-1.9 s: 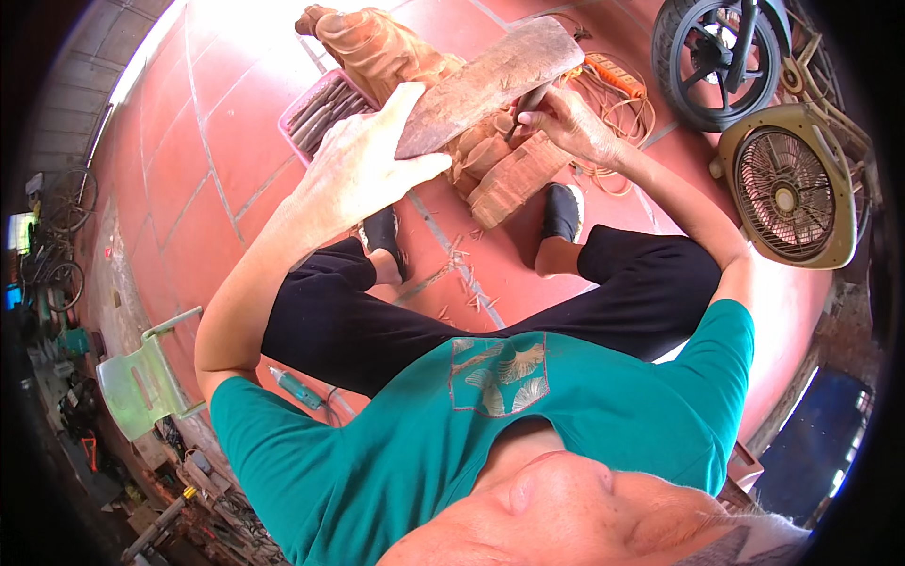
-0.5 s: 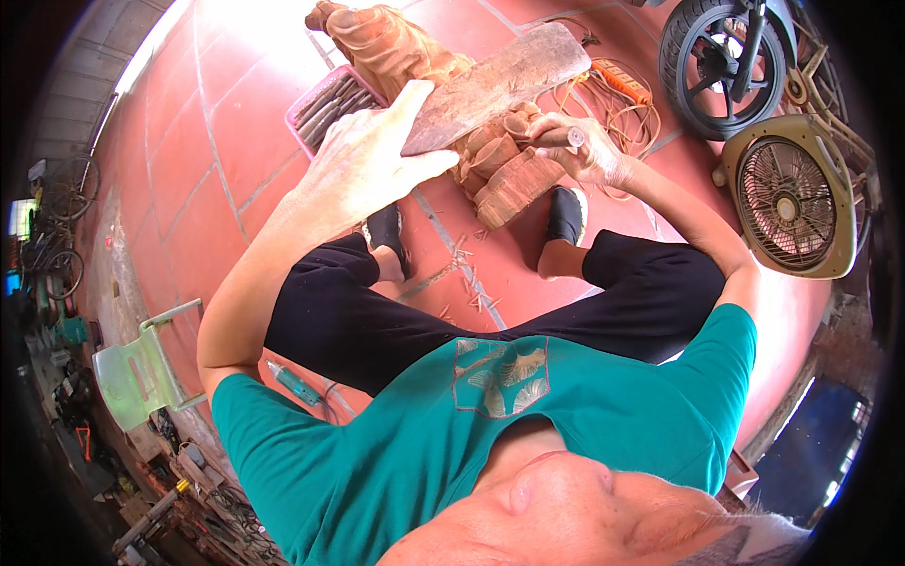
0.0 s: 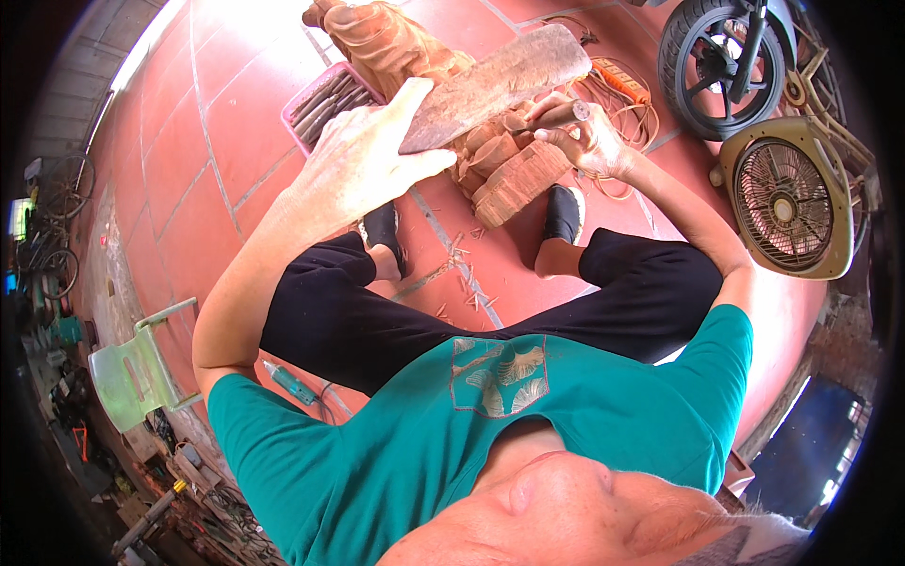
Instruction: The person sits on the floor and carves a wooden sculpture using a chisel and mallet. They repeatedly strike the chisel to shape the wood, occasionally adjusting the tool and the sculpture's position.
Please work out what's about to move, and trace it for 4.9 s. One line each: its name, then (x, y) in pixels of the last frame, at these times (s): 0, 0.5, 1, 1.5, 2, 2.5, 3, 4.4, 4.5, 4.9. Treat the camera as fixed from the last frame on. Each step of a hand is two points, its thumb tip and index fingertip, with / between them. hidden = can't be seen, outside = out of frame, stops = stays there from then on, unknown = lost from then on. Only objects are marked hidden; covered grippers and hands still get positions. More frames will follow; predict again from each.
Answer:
flat wooden mallet: (452, 108) (469, 110) (486, 137) (479, 117) (444, 93) (450, 96) (447, 115) (448, 83) (449, 83) (436, 98)
wooden-handled chisel: (554, 117) (546, 124) (546, 125) (547, 126) (574, 95) (531, 104) (512, 114) (527, 94) (525, 93) (562, 68)
left hand: (444, 160)/(415, 85) (460, 163)/(433, 85) (469, 181)/(461, 108) (465, 161)/(448, 90) (437, 142)/(409, 76) (440, 146)/(421, 76) (453, 156)/(423, 98) (482, 120)/(436, 79) (479, 126)/(437, 85) (444, 128)/(423, 88)
right hand: (538, 136)/(542, 129) (533, 141)/(534, 137) (529, 137)/(527, 130) (531, 143)/(530, 133) (557, 110)/(553, 93) (522, 119)/(524, 100) (514, 132)/(517, 109) (527, 114)/(529, 100) (526, 115)/(528, 101) (552, 79)/(546, 65)

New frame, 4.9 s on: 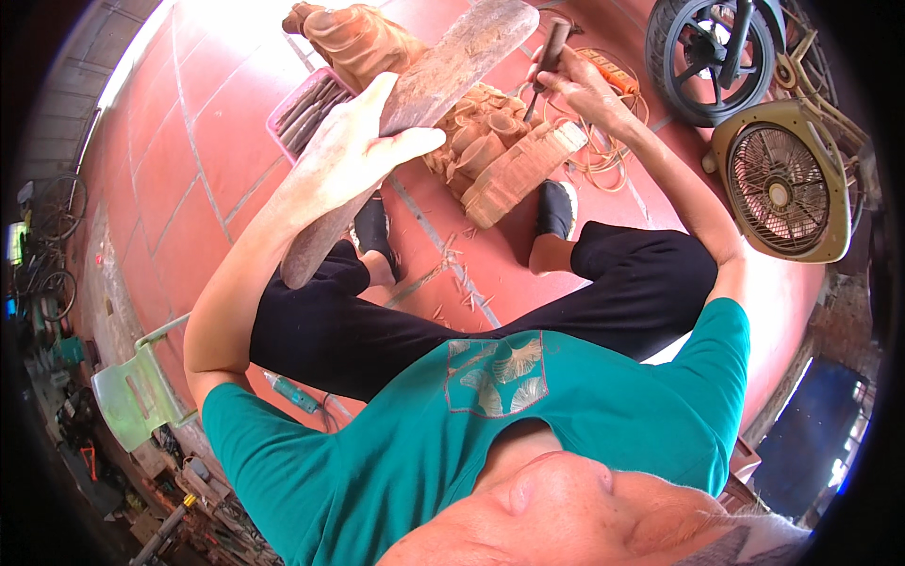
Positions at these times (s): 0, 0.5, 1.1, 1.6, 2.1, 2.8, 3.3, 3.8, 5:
flat wooden mallet: (417, 102) (420, 86) (430, 104) (312, 146) (363, 249) (426, 258) (422, 256) (419, 260) (444, 242)
wooden-handled chisel: (547, 62) (527, 80) (520, 88) (541, 32) (451, 43) (484, 63) (479, 73) (480, 82) (480, 103)
left hand: (427, 133)/(403, 92) (445, 122)/(412, 80) (450, 142)/(412, 85) (333, 96)/(336, 85) (380, 238)/(367, 237) (441, 251)/(439, 254) (436, 253)/(434, 251) (432, 253)/(429, 252) (464, 247)/(451, 237)
right hand: (537, 74)/(531, 60) (521, 99)/(518, 87) (522, 100)/(519, 89) (535, 38)/(523, 24) (450, 55)/(435, 46) (479, 76)/(468, 57) (473, 94)/(463, 72) (474, 111)/(474, 91) (477, 127)/(474, 108)

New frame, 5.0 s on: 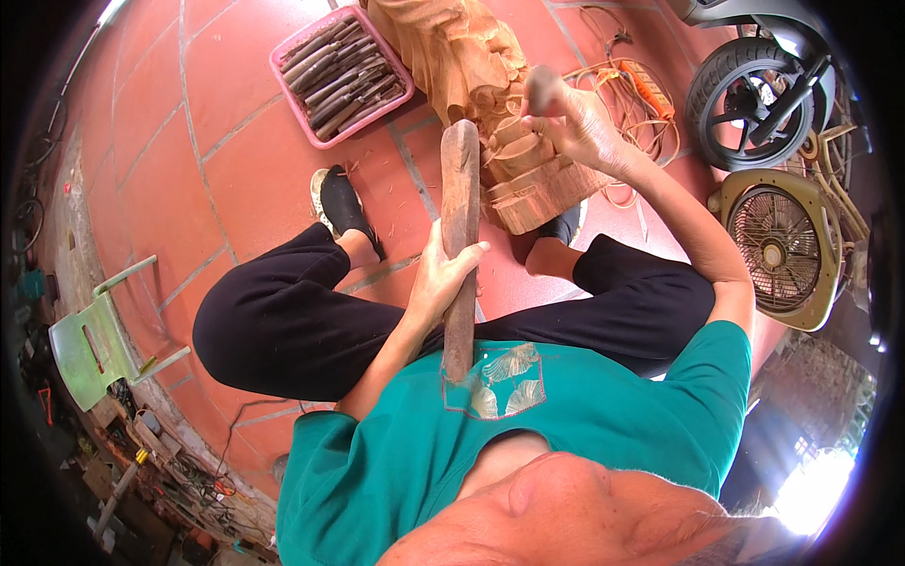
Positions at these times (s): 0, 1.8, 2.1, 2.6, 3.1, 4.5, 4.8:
flat wooden mallet: (460, 233) (458, 232) (456, 227) (455, 227) (448, 209) (511, 62) (478, 38)
wooden-handled chisel: (540, 96) (555, 73) (558, 76) (567, 78) (566, 79) (545, 81) (566, 75)
left hand: (483, 246)/(467, 229) (478, 245)/(457, 218) (478, 240)/(457, 214) (478, 242)/(455, 213) (473, 241)/(450, 199) (505, 109)/(512, 11) (492, 91)/outside
right hand: (529, 120)/(532, 99) (539, 97)/(535, 63) (545, 101)/(538, 68) (553, 99)/(548, 65) (546, 98)/(545, 75) (536, 91)/(532, 71) (553, 87)/(548, 69)

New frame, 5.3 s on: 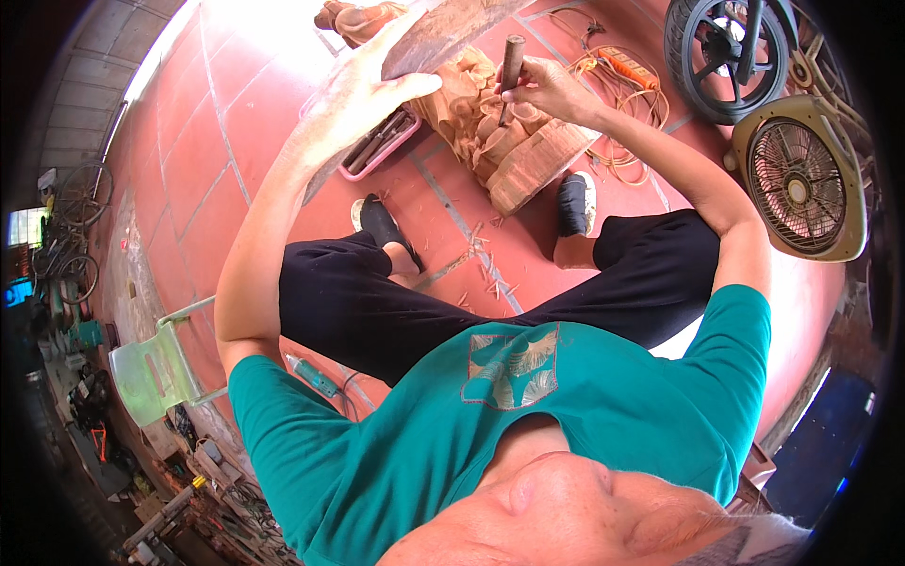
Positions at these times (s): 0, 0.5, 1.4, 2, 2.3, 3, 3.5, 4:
flat wooden mallet: (419, 50) (422, 67) (409, 72) (414, 78) (391, 71) (408, 82) (413, 81) (416, 81)
wooden-handled chisel: (511, 74) (506, 77) (514, 73) (490, 90) (488, 88) (498, 82) (499, 83) (520, 64)
left hand: (440, 81)/(419, 18) (430, 97)/(413, 35) (425, 93)/(406, 35) (433, 109)/(416, 40) (422, 90)/(397, 23) (423, 105)/(401, 46) (434, 102)/(412, 32) (431, 104)/(408, 48)
right hand: (503, 95)/(498, 80) (500, 96)/(499, 82) (503, 92)/(506, 80) (489, 112)/(497, 96) (485, 108)/(497, 93) (496, 101)/(495, 86) (494, 103)/(499, 88) (505, 80)/(508, 69)

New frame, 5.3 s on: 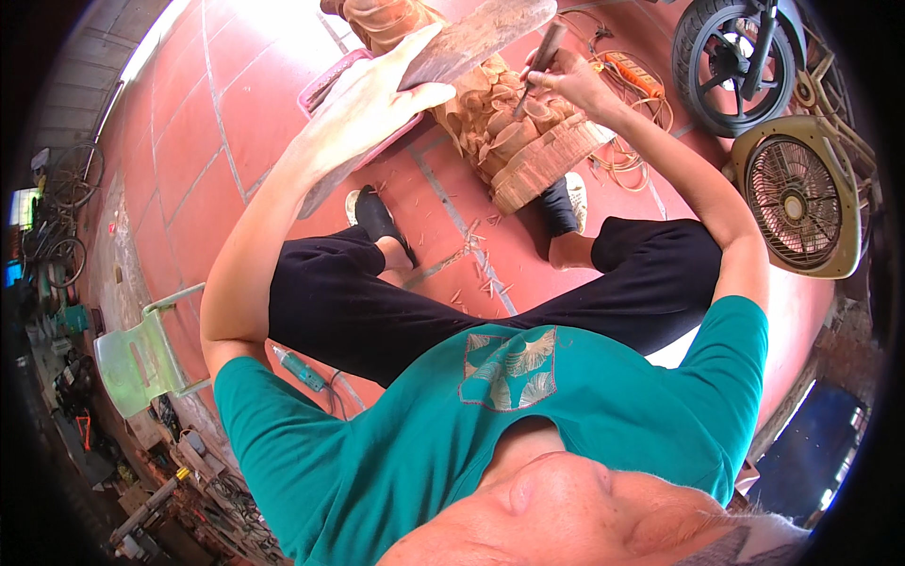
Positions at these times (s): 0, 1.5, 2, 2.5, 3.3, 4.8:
flat wooden mallet: (433, 67) (460, 70) (429, 59) (420, 49) (449, 80) (382, 163)
wooden-handled chisel: (540, 62) (527, 73) (543, 51) (520, 74) (517, 85) (488, 90)
left hand: (453, 93)/(436, 28) (471, 90)/(455, 27) (447, 85)/(426, 27) (450, 67)/outside (456, 105)/(447, 38) (425, 184)/(347, 135)
right hand: (526, 70)/(524, 62) (516, 86)/(517, 74) (520, 61)/(522, 53) (504, 97)/(512, 81) (504, 102)/(511, 85) (486, 111)/(488, 87)

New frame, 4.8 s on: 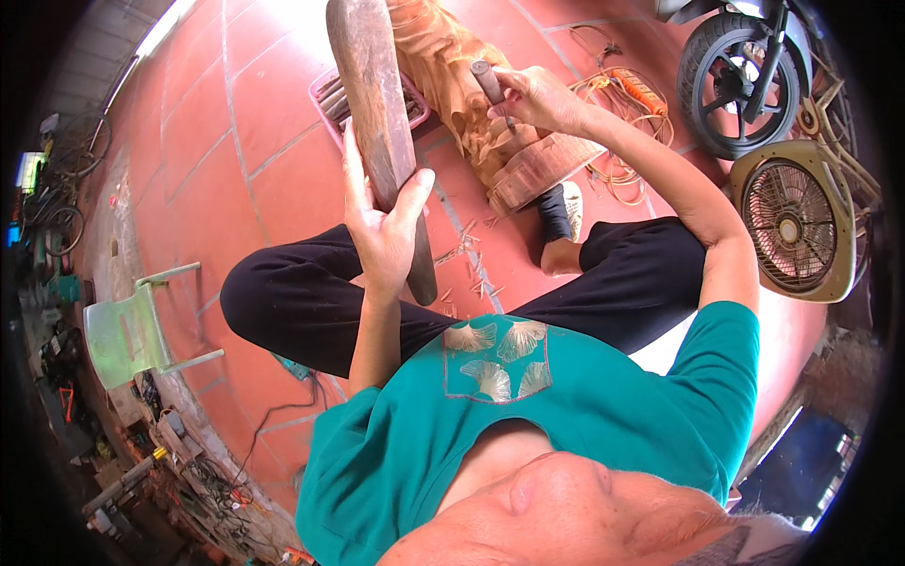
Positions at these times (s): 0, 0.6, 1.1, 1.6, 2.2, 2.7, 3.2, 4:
flat wooden mallet: (386, 149) (414, 142) (424, 152) (417, 146) (433, 157) (432, 155) (417, 148) (405, 146)
wooden-handled chisel: (493, 92) (489, 94) (514, 80) (506, 84) (487, 102) (501, 86) (491, 94) (473, 110)
left hand: (425, 172)/(356, 119) (439, 176)/(382, 119) (445, 179)/(403, 125) (443, 175)/(398, 126) (450, 189)/(404, 130) (455, 184)/(408, 129) (445, 178)/(398, 129) (438, 179)/(383, 130)
right hand: (490, 113)/(494, 89) (491, 118)/(499, 95) (501, 96)/(511, 85) (496, 109)/(509, 91) (488, 127)/(482, 93) (494, 107)/(495, 85) (485, 117)/(498, 97) (482, 130)/(484, 110)

